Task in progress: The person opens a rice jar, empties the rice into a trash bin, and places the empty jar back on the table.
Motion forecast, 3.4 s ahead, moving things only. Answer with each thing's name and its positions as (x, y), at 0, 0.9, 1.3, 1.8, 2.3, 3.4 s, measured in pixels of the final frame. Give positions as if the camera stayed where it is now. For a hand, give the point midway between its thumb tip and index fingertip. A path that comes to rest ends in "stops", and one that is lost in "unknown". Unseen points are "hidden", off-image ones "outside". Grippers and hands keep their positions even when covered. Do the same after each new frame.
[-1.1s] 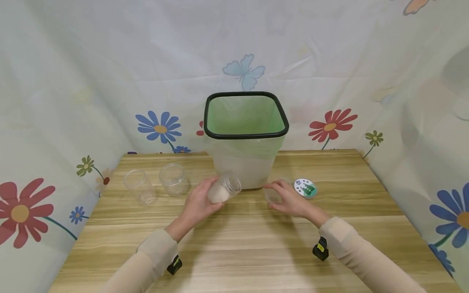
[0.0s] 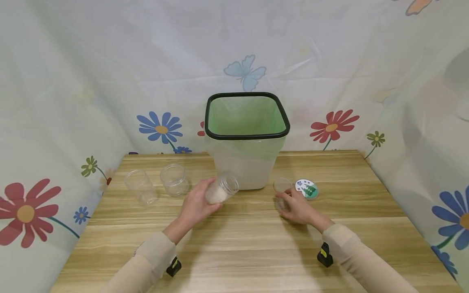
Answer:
clear plastic rice jar: (221, 188) (217, 187) (209, 184) (199, 176) (190, 164) (180, 129)
left hand: (222, 191) (218, 190) (210, 186) (201, 179) (192, 167) (182, 134)
right hand: (279, 201) (280, 201) (282, 192) (284, 175) (285, 160) (292, 132)

